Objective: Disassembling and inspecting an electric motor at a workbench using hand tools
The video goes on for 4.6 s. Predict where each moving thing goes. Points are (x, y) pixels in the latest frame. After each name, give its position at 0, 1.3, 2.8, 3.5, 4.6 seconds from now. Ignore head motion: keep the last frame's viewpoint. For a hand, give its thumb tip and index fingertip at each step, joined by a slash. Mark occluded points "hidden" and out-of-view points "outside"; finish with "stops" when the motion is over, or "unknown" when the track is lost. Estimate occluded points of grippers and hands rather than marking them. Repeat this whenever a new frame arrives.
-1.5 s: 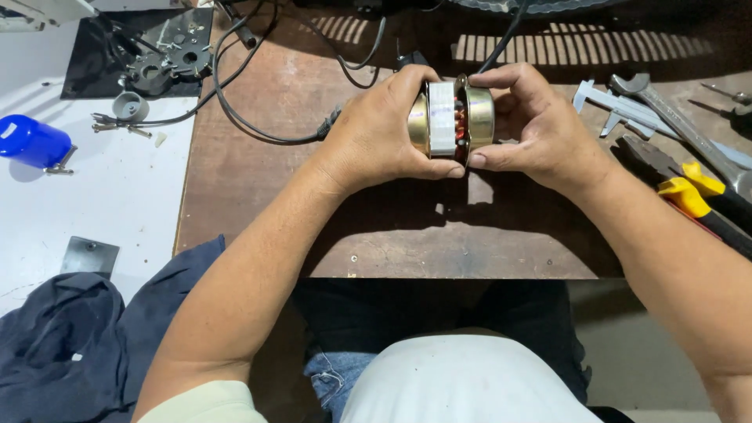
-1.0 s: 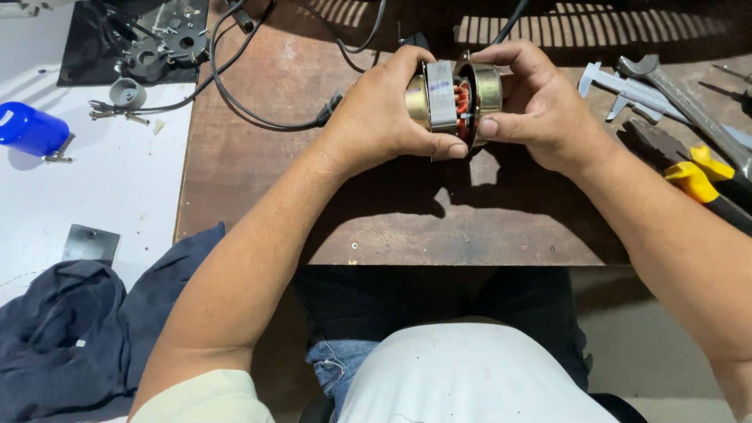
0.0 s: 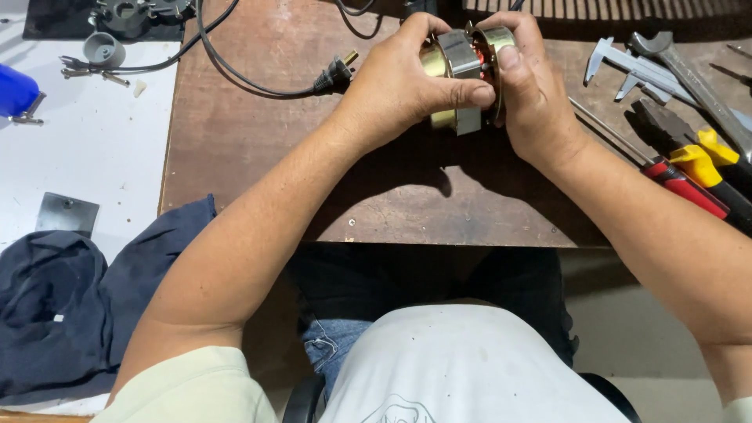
electric motor with steel core and shaft: (458, 71) (469, 74) (457, 77) (441, 58) (441, 70)
left hand: (498, 96)/(454, 40) (501, 137)/(465, 34) (468, 133)/(460, 22) (456, 106)/outside (468, 122)/(453, 15)
right hand: (506, 51)/(483, 33) (508, 51)/(490, 31) (495, 49)/(479, 19) (461, 140)/outside (507, 80)/(473, 2)

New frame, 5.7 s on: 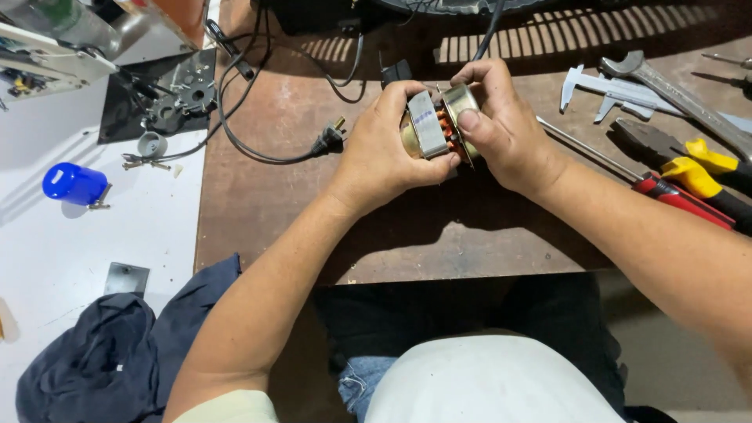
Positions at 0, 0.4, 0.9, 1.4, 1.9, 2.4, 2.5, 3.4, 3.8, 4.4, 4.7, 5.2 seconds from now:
electric motor with steel core and shaft: (425, 126) (425, 127) (414, 125) (413, 126) (411, 125) (412, 132) (413, 132) (423, 135) (424, 135) (445, 129) (440, 138) (448, 141)
brass motor end cap: (463, 115) (457, 118) (452, 124) (461, 119) (451, 120) (443, 127) (442, 127) (443, 127) (443, 124) (454, 110) (448, 118) (448, 121)
left hand: (453, 161)/(428, 92) (456, 163)/(427, 92) (436, 171)/(422, 91) (447, 160)/(425, 97) (456, 155)/(426, 100) (453, 164)/(427, 100) (463, 180)/(429, 94) (474, 194)/(425, 68) (454, 185)/(438, 61) (460, 178)/(437, 76) (436, 184)/(440, 81) (436, 192)/(446, 103)
right hand: (460, 116)/(457, 82) (455, 117)/(460, 80) (450, 184)/(433, 87) (489, 111)/(438, 88) (471, 140)/(443, 85) (466, 156)/(444, 88) (464, 157)/(440, 90) (451, 154)/(436, 92) (443, 155)/(449, 60) (457, 174)/(479, 84) (458, 176)/(467, 89) (457, 167)/(462, 94)

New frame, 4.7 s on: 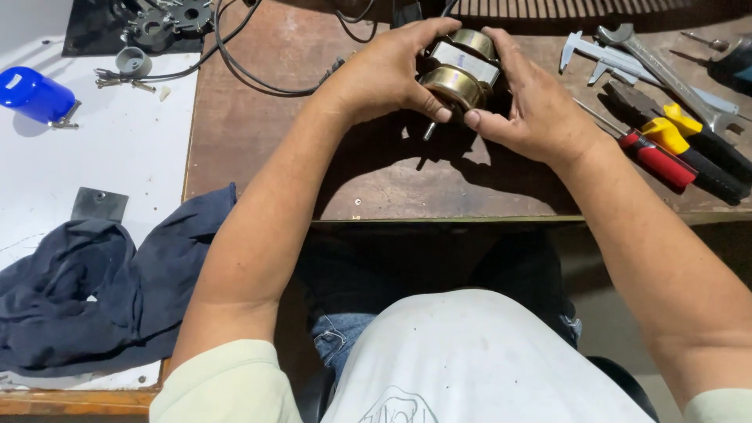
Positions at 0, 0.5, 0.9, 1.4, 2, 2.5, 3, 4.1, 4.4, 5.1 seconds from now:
electric motor with steel core and shaft: (463, 66) (472, 67) (476, 71) (475, 65) (441, 64) (433, 83) (439, 100) stops
brass motor end cap: (474, 45) (476, 44) (480, 47) (490, 46) (466, 68) (455, 89) (463, 99) stops
left hand: (443, 125)/(458, 20) (444, 132)/(464, 40) (451, 132)/(466, 46) (434, 108)/(435, 42) (475, 97)/(411, 65) (465, 112)/(393, 61) (463, 126)/(385, 53) (396, 93)/(393, 117) (365, 129)/(348, 122) (87, 103)/(52, 105)
right hand: (467, 118)/(484, 30) (466, 108)/(480, 34) (468, 110)/(488, 36) (449, 111)/(503, 53) (479, 113)/(464, 68) outside/(387, 41) outside/(388, 32) outside/(398, 53) (430, 9)/(406, 54) unknown

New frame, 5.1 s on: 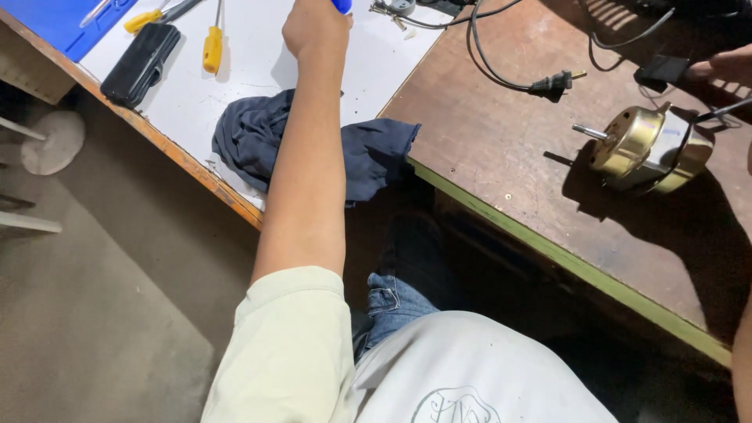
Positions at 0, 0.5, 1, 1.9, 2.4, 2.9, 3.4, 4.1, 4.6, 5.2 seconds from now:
long metal bolt: hidden hidden (706, 33) (739, 70) (733, 76) (730, 74) (706, 119) (700, 126) (697, 122) (695, 121)
left hand: (347, 17)/(327, 7) outside (707, 42)/(709, 21) (726, 63)/(697, 86) (720, 75)/(710, 72) (710, 71)/(694, 79) (658, 112)/(652, 113) (660, 112)/(651, 110) (660, 107)/(651, 113) (662, 113)/(647, 119)

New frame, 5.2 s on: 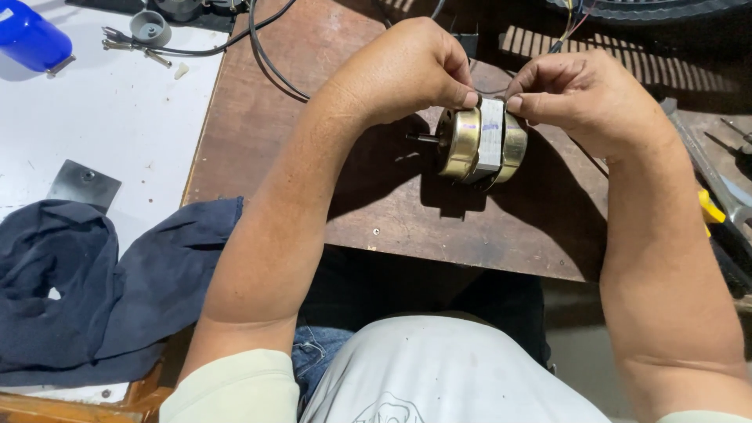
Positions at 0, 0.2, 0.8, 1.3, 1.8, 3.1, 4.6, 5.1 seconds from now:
red-handled screwdriver: (624, 185) (624, 185) (624, 185) (671, 212) (632, 204) (600, 157) (609, 143) (592, 140)
left hand: (477, 103)/(467, 112) (479, 103)/(471, 110) (471, 100)/(462, 107) (459, 94)/(466, 89) (449, 100)/(450, 94) (460, 97)/(452, 93) (468, 92)/(463, 92) (473, 90)/(466, 92)
right hand: (507, 107)/(504, 105) (508, 104)/(507, 102) (677, 41)/(671, 40) (657, 213)/(666, 191) (627, 225)/(627, 193) (601, 183)/(583, 140) (589, 165)/(579, 122) (579, 146)/(570, 145)

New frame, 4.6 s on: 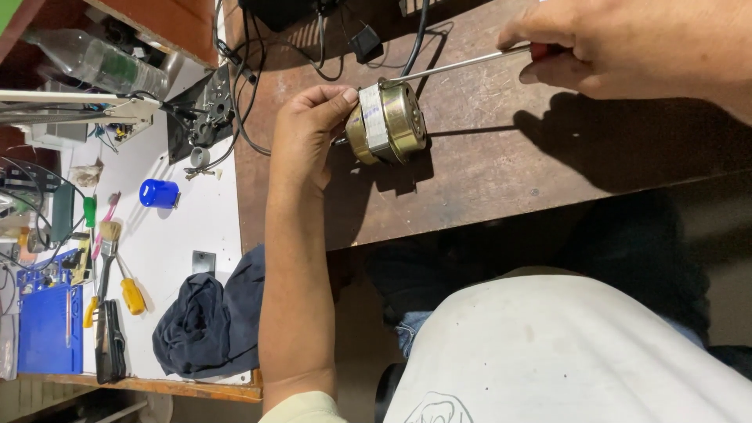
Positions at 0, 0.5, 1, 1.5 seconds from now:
right hand: (537, 77)/(504, 40) (522, 62)/(522, 62) (527, 58)/(508, 25) (541, 65)/(558, 46)

